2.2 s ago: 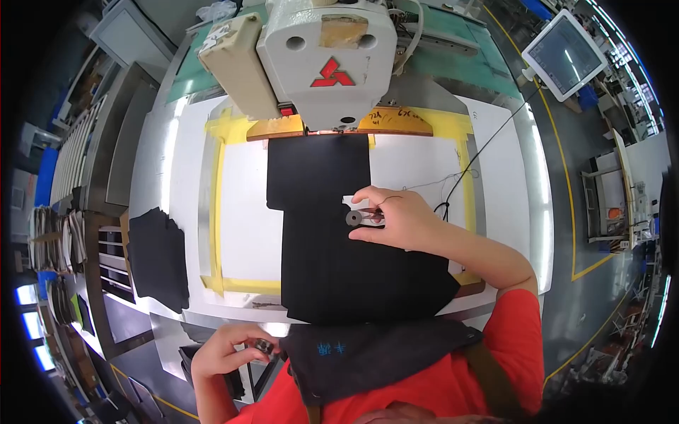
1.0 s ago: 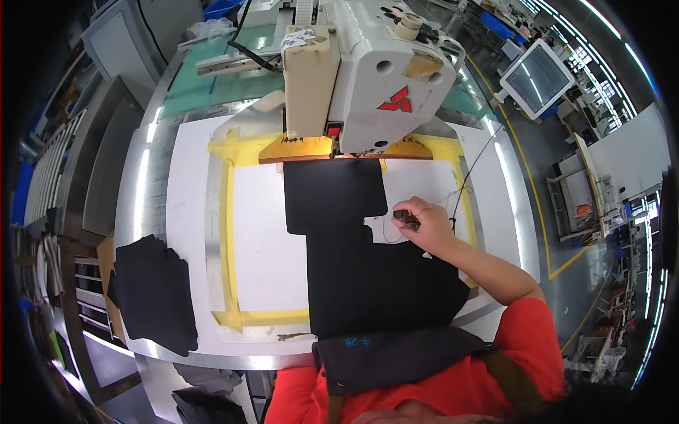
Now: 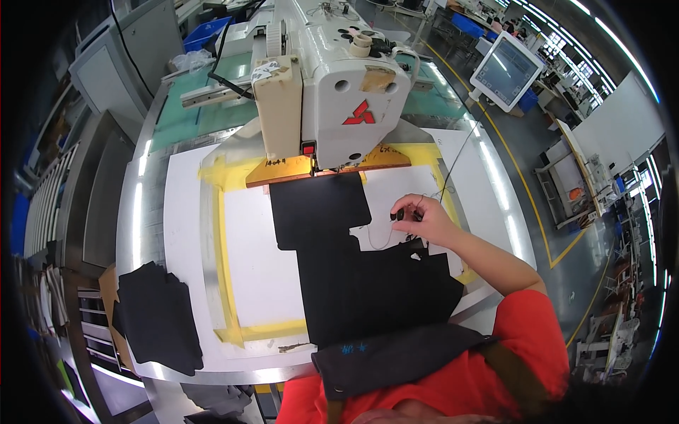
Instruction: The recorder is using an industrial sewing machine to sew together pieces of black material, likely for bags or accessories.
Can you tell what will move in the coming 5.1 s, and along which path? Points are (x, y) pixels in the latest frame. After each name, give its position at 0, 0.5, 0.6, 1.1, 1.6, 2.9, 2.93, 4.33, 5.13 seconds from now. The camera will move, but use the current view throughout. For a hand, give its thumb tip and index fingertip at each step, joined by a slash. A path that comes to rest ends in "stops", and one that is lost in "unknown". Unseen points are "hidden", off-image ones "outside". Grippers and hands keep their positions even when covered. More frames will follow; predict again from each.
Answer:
metal thread snips: (415, 216) (464, 110) (472, 103) (457, 102) (459, 94) (349, 3) outside outside (320, 9)
round metal bobbin: (397, 215) (440, 109) (443, 103) (428, 108) (434, 94) hidden hidden hidden hidden
left hand: (281, 361)/(279, 351) (276, 354)/(273, 343) (278, 357)/(274, 346) (286, 390)/(290, 373) (315, 10)/(307, 12) outside outside (303, 16)/(297, 17) (299, 18)/(295, 19)
right hand: (394, 223)/(393, 211) (446, 103)/(437, 100) (452, 93)/(441, 88) (439, 98)/(426, 92) (440, 87)/(428, 84) outside/(336, 8) outside/(338, 2) (315, 18)/(325, 18) (315, 24)/(329, 22)

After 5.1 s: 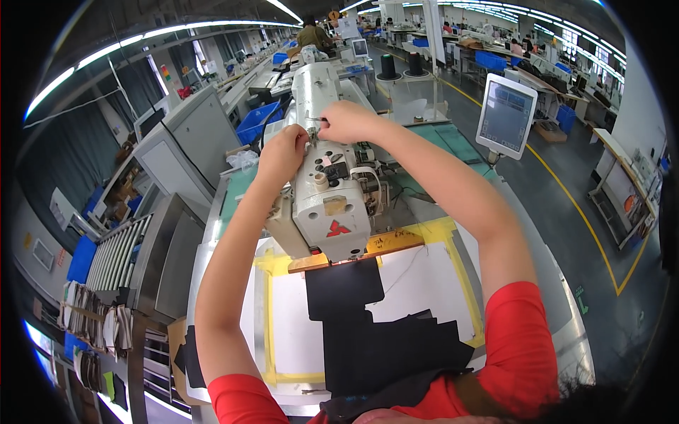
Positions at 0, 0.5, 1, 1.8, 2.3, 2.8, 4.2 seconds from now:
metal thread snips: (320, 121) (319, 113) (335, 108) (338, 133) (321, 129) (535, 230) (395, 205)
left hand: (304, 136)/(302, 136) (303, 137)/(303, 137) (325, 141)/(311, 147) (312, 170)/(288, 184) (279, 137)/(271, 158) (313, 312)/(313, 306) (354, 259)/(347, 263)
right hand: (319, 136)/(331, 130) (315, 134)/(327, 129) (322, 123)/(327, 120) (340, 134)/(324, 126) (319, 133)/(336, 124) (530, 232)/(531, 231) (367, 207)/(364, 212)

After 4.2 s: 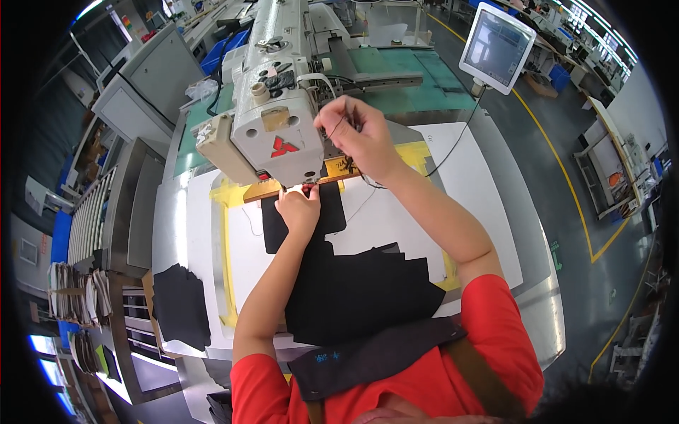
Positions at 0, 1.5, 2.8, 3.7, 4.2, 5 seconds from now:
metal thread snips: (352, 122) (364, 200) (325, 190) (301, 229) (280, 201) (278, 199)
black fabric piece with grey backing: (321, 215) (291, 213) (280, 212) (237, 230) stops
left hand: (315, 187)/(308, 191) (343, 222)/(323, 197) (283, 217)/(283, 215) (213, 231)/(219, 230) stops
right hand: (317, 124)/(315, 131) (360, 202)/(363, 200) (319, 195)/(340, 195) (303, 234)/(317, 226) (275, 210)/(292, 205) (280, 207)/(293, 205)

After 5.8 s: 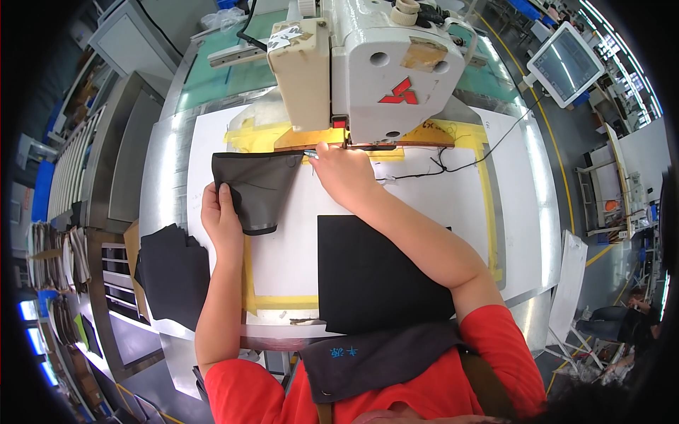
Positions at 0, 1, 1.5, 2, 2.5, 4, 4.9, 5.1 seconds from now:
metal thread snips: (312, 154) (311, 155) (310, 154) (309, 155) (308, 154) (342, 191) hidden hidden
black fabric piece with grey backing: (256, 188) (262, 192) (253, 189) (255, 191) (252, 189) (247, 198) hidden hidden
left hand: (223, 185)/(229, 181) (230, 190)/(235, 186) (218, 185)/(226, 182) (222, 187)/(228, 183) (216, 185)/(224, 181) (212, 221)/(210, 211) (368, 147)/(351, 156) (355, 147)/(345, 152)
right hand: (311, 162)/(328, 163) (311, 162)/(327, 162) (310, 163)/(327, 162) (309, 163)/(326, 162) (309, 163)/(326, 162) (346, 199)/(362, 194) (413, 200)/(414, 194) (425, 191)/(424, 185)

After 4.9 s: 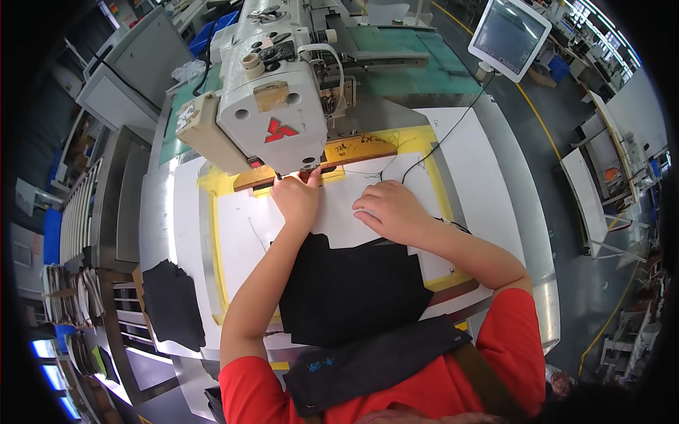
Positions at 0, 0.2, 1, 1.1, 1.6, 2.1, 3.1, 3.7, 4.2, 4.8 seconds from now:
left hand: (320, 172)/(307, 182) (308, 174)/(302, 179) (294, 182)/(291, 183) (285, 193)/(281, 194) (270, 210)/(267, 212) (271, 212)/(268, 212) (267, 214)/(265, 214) (246, 209)/(245, 208) (235, 209)/(234, 209) (237, 209)/(235, 209)
right hand: (360, 215)/(361, 209) (364, 205)/(364, 199) (354, 112)/(349, 112) (427, 82)/(424, 78) (505, 69)/(510, 69) (522, 52)/(520, 48) (525, 44)/(530, 51) (518, 42)/(523, 48) (511, 39)/(519, 45) (512, 42)/(519, 47)

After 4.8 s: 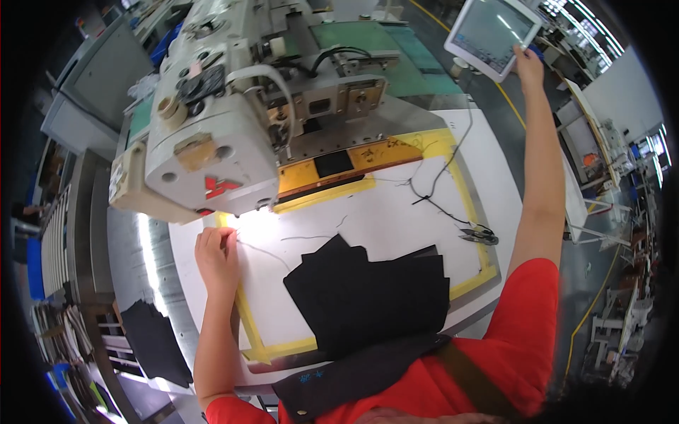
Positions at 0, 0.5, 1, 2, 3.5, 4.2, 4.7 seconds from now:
metal thread snips: (480, 235) (480, 235) (480, 235) (480, 235) (294, 210) (303, 205) hidden
left hand: (233, 235)/(231, 234) (228, 237)/(227, 237) (232, 237)/(230, 236) (294, 243)/(289, 213) (316, 249)/(300, 217) (312, 244)/(309, 235) (313, 241)/(308, 224)
right hand: (511, 43)/(516, 47) (501, 44)/(502, 45) (505, 41)/(507, 46) (476, 63)/(476, 68) (296, 208)/(292, 203) (303, 207)/(293, 205) (311, 207)/(303, 205)

